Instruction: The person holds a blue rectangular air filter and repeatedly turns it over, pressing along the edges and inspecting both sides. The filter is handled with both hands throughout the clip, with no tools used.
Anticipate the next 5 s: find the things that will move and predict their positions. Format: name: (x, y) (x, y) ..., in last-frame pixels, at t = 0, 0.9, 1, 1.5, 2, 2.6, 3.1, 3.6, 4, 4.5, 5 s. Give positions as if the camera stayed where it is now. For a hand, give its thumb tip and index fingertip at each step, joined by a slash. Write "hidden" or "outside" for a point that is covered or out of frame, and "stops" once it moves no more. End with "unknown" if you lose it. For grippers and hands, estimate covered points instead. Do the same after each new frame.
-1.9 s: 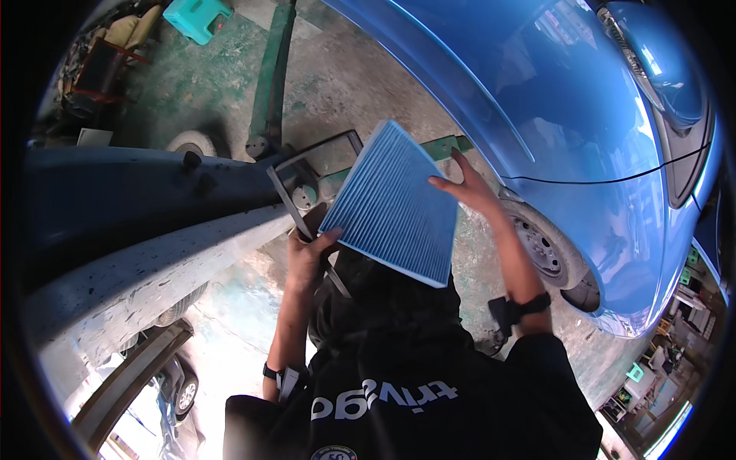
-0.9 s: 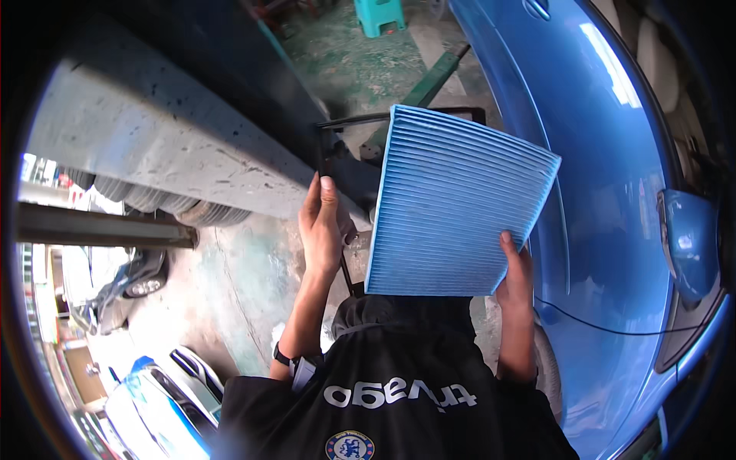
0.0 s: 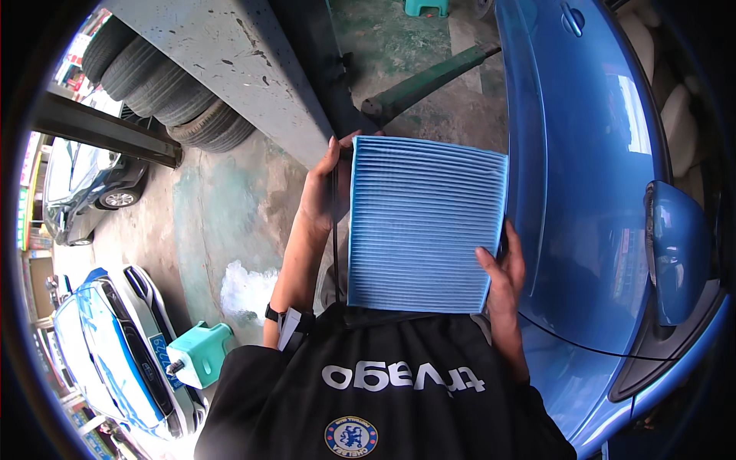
blue pleated air filter: (424, 221) (433, 275) (432, 275) (425, 246) (422, 244) (411, 246) (399, 240) (408, 250) stops
black plastic filter frame: (338, 213) (391, 176) (390, 176) (352, 233) (348, 241) (399, 166) (450, 150) (418, 173) (407, 178) (410, 181) (417, 166)
left hand: (335, 138)/(366, 131) (335, 150)/(368, 151) (335, 150)/(367, 152) (341, 148)/(376, 154) (346, 153)/(379, 157) (365, 167)/(382, 163) (316, 160)/(342, 158) (300, 167)/(320, 153) (311, 171)/(318, 162) (305, 172)/(313, 162) (344, 153)/(352, 161)
right hand: (482, 247)/(497, 219) (506, 251)/(497, 241) (505, 250)/(496, 240) (498, 235)/(490, 225) (494, 230)/(483, 223) (482, 232)/(479, 226) (458, 278)/(480, 234) (492, 248)/(495, 202) (489, 227)/(477, 210) (475, 233)/(487, 217) (471, 178)/(473, 169)

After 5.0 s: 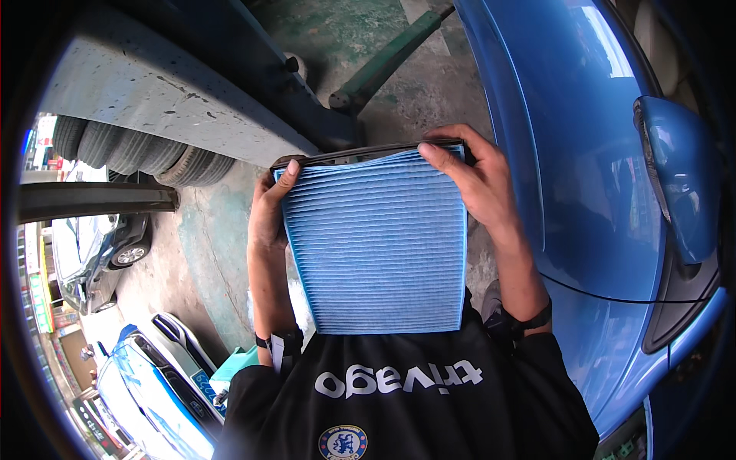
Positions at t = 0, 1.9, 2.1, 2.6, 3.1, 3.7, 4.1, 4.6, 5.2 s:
blue pleated air filter: (377, 244) (366, 210) (375, 212) (390, 272) (389, 265) (387, 265) (381, 265) (356, 239) (348, 246)
black plastic filter frame: (368, 152) (307, 166) (397, 145) (392, 214) (411, 203) (416, 204) (413, 205) (402, 197) (395, 203)
left hand: (295, 161)/(309, 166) (283, 198)/(302, 192) (296, 217)/(303, 205) (358, 273)/(373, 186) (406, 243)/(408, 189) (398, 224)/(394, 196) (399, 220)/(392, 187) (395, 182)/(380, 165) (370, 162)/(358, 171)
right hand: (423, 149)/(428, 138) (452, 213)/(439, 195) (462, 198)/(445, 181) (415, 273)/(400, 219) (414, 249)/(408, 209) (410, 242)/(413, 209) (394, 239)/(409, 204) (411, 234)/(410, 202) (433, 251)/(410, 228)

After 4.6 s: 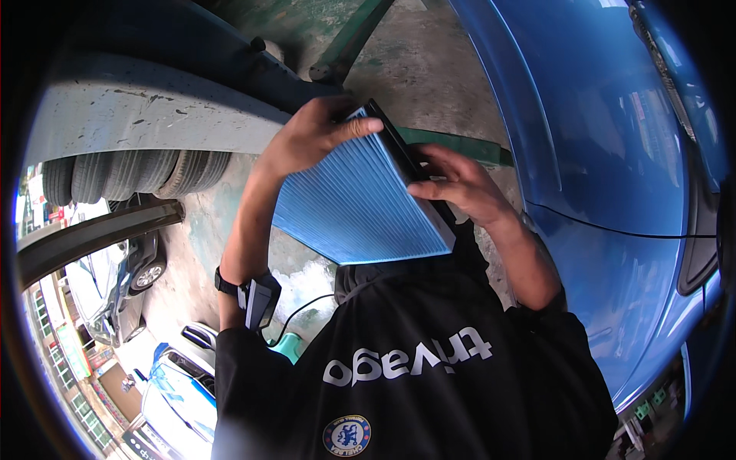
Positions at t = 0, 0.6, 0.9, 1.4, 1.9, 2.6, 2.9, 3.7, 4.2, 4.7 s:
blue pleated air filter: (354, 201) (351, 213) (351, 214) (354, 215) (348, 217) (357, 198) (385, 192) (438, 199) (431, 194) (378, 161)
black plastic filter frame: (397, 147) (392, 157) (389, 156) (392, 163) (387, 161) (384, 161) (396, 151) (427, 147) (425, 102) (422, 96)
left hand: (383, 130)/(367, 118) (357, 119)/(348, 133) (360, 141)/(351, 137) (360, 140)/(353, 138) (351, 140)/(344, 139) (324, 142)/(320, 119) (295, 160)/(275, 118) (317, 179)/(293, 153) (374, 126)/(353, 90) (350, 93)/(347, 90)
right hand: (413, 185)/(408, 152) (442, 202)/(414, 182) (434, 207)/(415, 189) (436, 207)/(416, 179) (433, 208)/(418, 181) (438, 235)/(446, 182) (497, 212)/(498, 161) (566, 174)/(552, 128) (499, 97)/(492, 92) (479, 158)/(466, 144)

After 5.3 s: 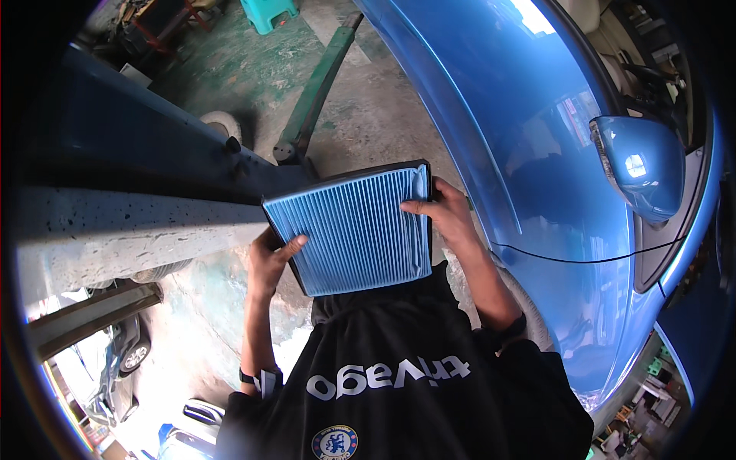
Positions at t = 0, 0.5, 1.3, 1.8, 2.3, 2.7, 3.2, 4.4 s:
blue pleated air filter: (354, 230) (352, 219) (350, 227) (357, 227) (353, 237) (359, 237) (351, 246) (341, 266)
black plastic filter frame: (351, 176) (348, 155) (349, 156) (348, 157) (351, 167) (360, 167) (345, 173) (293, 199)
left hand: (305, 237)/(294, 226) (296, 215)/(292, 207) (288, 216)/(285, 205) (299, 222)/(288, 198) (299, 216)/(278, 177) (296, 204)/(295, 176) (281, 215)/(285, 177) (305, 211)/(309, 199)
right hand: (404, 206)/(412, 191) (416, 171)/(414, 170) (426, 192)/(427, 169) (429, 158)/(436, 146) (435, 181)/(434, 166) (447, 192)/(447, 183) (431, 193)/(425, 176) (335, 213)/(332, 184)

